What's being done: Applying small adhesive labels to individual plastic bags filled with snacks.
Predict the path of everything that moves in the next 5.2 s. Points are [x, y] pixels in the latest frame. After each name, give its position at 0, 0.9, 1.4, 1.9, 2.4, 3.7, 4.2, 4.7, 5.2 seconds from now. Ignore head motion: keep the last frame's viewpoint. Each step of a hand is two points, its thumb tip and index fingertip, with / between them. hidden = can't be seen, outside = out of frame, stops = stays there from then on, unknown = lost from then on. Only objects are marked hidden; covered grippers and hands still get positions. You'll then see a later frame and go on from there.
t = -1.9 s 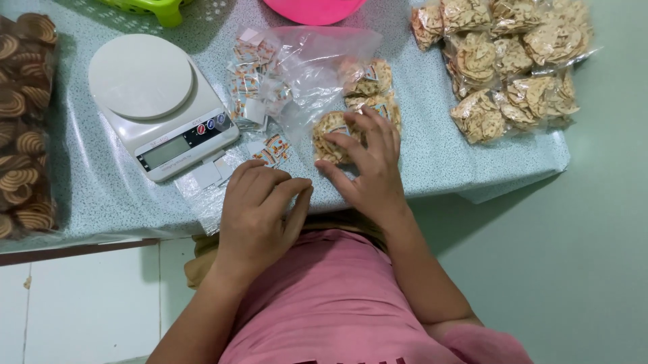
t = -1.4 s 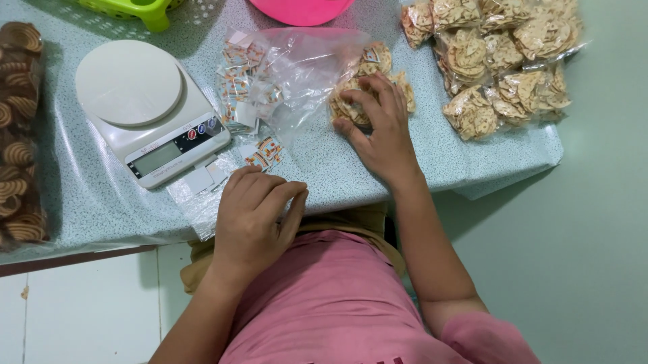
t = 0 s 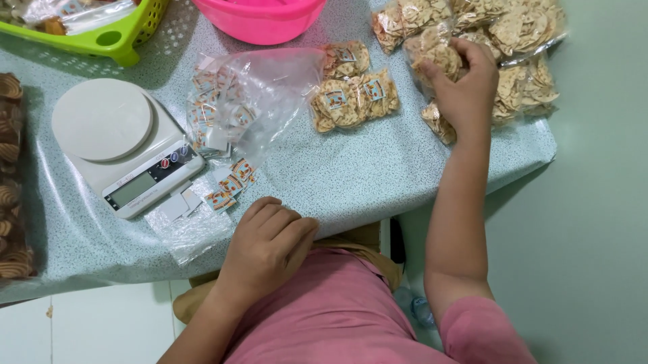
small clear bag of chips: [435, 55] [290, 172] [275, 182] [265, 181] [236, 197] stops
small blue and orange label: hidden hidden hidden hidden hidden [207, 194] [188, 164] [237, 177] [244, 178]
left hand: [315, 225]/[314, 225] [303, 202]/[287, 173] [293, 201]/[285, 171] [302, 208]/[281, 170] [235, 205]/[232, 191] [213, 193]/[212, 186] [194, 189]/[184, 183] [235, 206]/[225, 203] [238, 203]/[228, 199]
right hand: [424, 64]/[448, 45] [311, 192]/[316, 155] [315, 198]/[319, 145] [314, 174]/[336, 138] [329, 168]/[344, 146] [328, 173]/[333, 159] [328, 173]/[332, 159] [255, 190]/[245, 168] [252, 176]/[245, 173]

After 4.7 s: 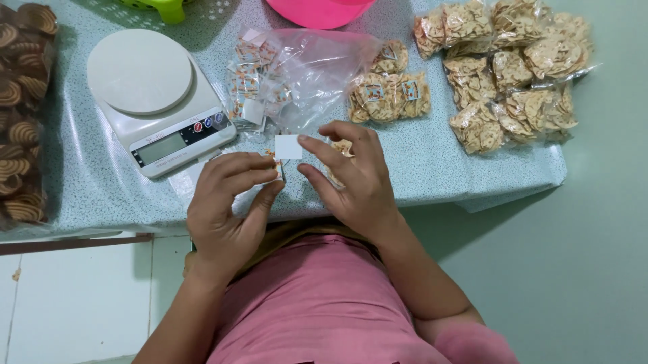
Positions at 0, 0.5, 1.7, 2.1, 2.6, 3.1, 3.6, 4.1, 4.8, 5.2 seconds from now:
small blue and orange label: [289, 147] [292, 151] [294, 139] [289, 156] [322, 162] [301, 183] [301, 202] [303, 219] [304, 210] [307, 210]
small blue and orange label with white back: hidden hidden hidden [276, 162] [258, 162] [253, 157] stops
left hand: [281, 176]/[275, 170] [283, 174]/[277, 167] [251, 146]/[249, 128] [277, 168]/[275, 169] [271, 161]/[268, 146] [294, 183]/[297, 164] [292, 190]/[300, 183] [304, 203]/[313, 195] [301, 193]/[309, 187] [303, 194]/[310, 186]
right hand: [300, 164]/[300, 139] [300, 149]/[293, 145] [304, 140]/[295, 132] [301, 150]/[293, 147] [328, 158]/[319, 155] [307, 187]/[308, 179] [314, 199]/[305, 204] [306, 217]/[310, 221] [309, 211]/[310, 213] [311, 210]/[312, 213]

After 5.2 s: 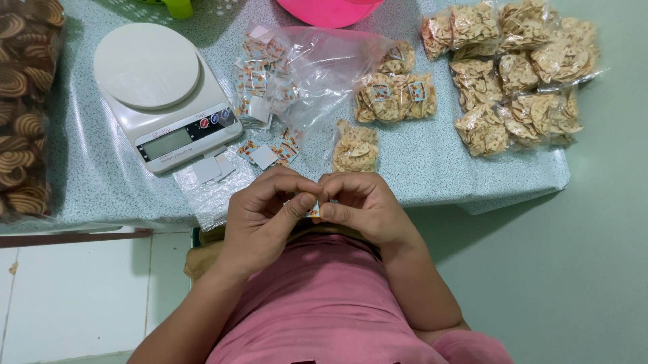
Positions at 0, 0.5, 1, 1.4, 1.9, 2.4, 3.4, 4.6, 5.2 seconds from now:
small blue and orange label: [314, 209] [313, 206] [309, 201] [311, 201] [310, 191] [302, 180] [307, 184] [339, 150] [257, 154]
white label backing paper: hidden hidden hidden hidden hidden hidden hidden [239, 144] [194, 145]
left hand: [311, 193]/[318, 185] [312, 187]/[318, 177] [307, 183]/[315, 173] [302, 185]/[310, 174] [298, 181]/[300, 164] [299, 179]/[290, 168] [309, 189]/[302, 182] [230, 162]/[230, 165] [191, 166]/[182, 171]
right hand: [318, 209]/[319, 212] [320, 205]/[319, 209] [317, 199]/[310, 203] [318, 208]/[312, 203] [305, 202]/[307, 186] [309, 189]/[312, 182] [309, 189]/[311, 183] [357, 150]/[352, 158] [251, 159]/[259, 149]

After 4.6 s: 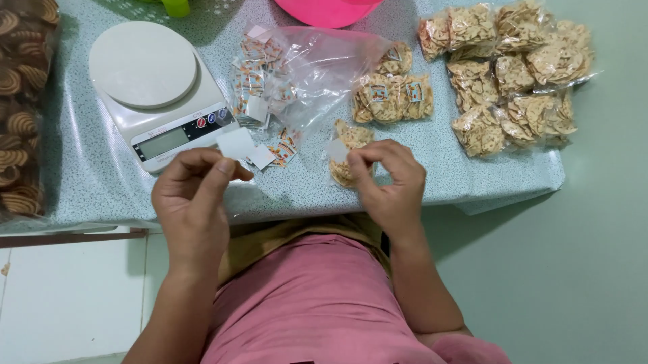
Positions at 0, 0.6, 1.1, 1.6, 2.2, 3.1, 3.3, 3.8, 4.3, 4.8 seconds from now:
small blue and orange label: [336, 151] [251, 155] [298, 172] [364, 141] [362, 150] [356, 148] [357, 146] [360, 149] stops
white label backing paper: [236, 145] [192, 146] hidden hidden hidden hidden hidden hidden hidden hidden
left hand: [227, 163]/[226, 165] [187, 167]/[178, 172] [307, 191]/[298, 190] [330, 195]/[327, 198] [356, 205]/[361, 174] [350, 205]/[354, 176] [350, 205]/[353, 176] [350, 204]/[354, 177] [350, 205]/[355, 177] [344, 206]/[349, 178]
right hand: [354, 151]/[349, 159] [247, 160]/[256, 150] [304, 178]/[309, 185] [380, 143]/[375, 151] [371, 149]/[371, 158] [365, 122]/[382, 114] [346, 144]/[377, 113] [351, 149]/[383, 111] [355, 140]/[379, 112] [393, 127]/[396, 113]

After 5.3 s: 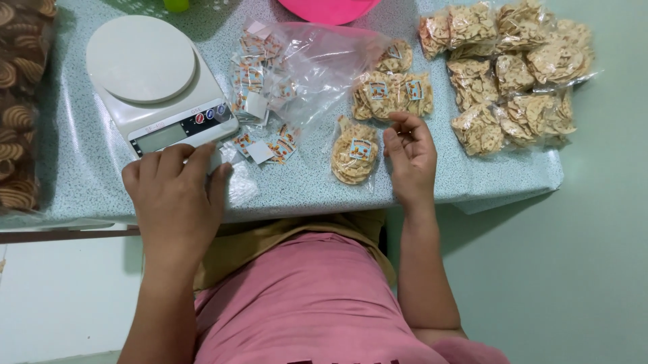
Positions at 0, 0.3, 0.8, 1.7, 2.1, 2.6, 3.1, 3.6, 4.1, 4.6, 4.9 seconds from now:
small blue and orange label with white back: [260, 152] [260, 152] [266, 147] [305, 176] [307, 171] [309, 172] [304, 173] [304, 176] [306, 181] stops
left hand: [224, 166]/[211, 146] [257, 160]/[246, 140] [259, 156]/[273, 149] [307, 178]/[315, 161] [308, 173]/[320, 157] [306, 175]/[314, 157] [308, 173]/[316, 164] [305, 178]/[311, 163] [310, 187]/[314, 170] [312, 188]/[318, 172] [312, 188]/[317, 174]
right hand: [388, 131]/[391, 117] [385, 133]/[389, 118] [380, 135]/[381, 126] [394, 132]/[390, 126] [348, 168]/[348, 160] [318, 179]/[319, 178] [314, 182]/[313, 181] [320, 182]/[311, 181] [316, 189]/[312, 187] stops

